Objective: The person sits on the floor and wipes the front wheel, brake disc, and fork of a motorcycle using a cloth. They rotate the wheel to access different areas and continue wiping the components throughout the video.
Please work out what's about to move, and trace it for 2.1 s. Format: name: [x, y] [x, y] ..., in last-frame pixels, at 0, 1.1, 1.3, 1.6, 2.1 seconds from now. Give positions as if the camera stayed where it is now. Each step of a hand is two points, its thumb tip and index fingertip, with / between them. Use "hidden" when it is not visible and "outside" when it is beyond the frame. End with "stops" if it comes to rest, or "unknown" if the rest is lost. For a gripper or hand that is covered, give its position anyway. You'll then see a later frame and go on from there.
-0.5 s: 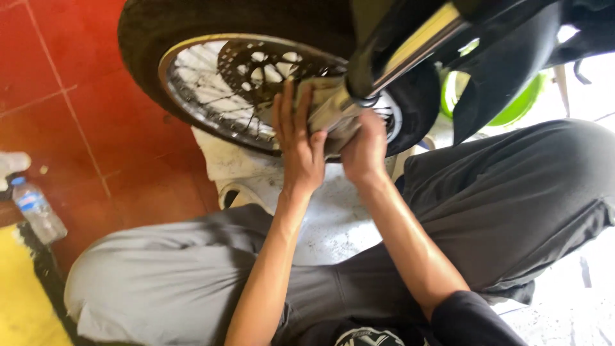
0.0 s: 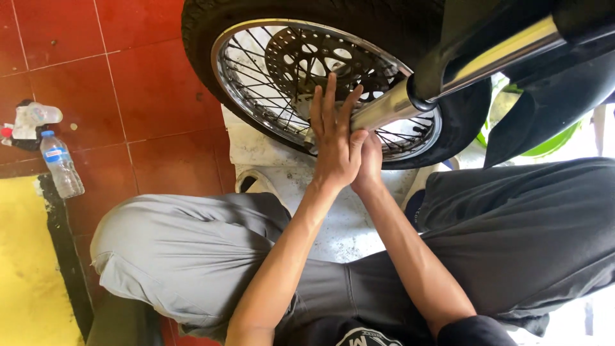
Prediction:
left hand: [368, 130]/[359, 88] [371, 128]/[355, 75] [378, 129]/[363, 76] [375, 122]/[371, 77] [364, 125]/[340, 80]
right hand: [358, 131]/[346, 130] [342, 115]/[328, 109] [339, 111]/[324, 107] [374, 113]/[356, 108] [417, 115]/[378, 92]

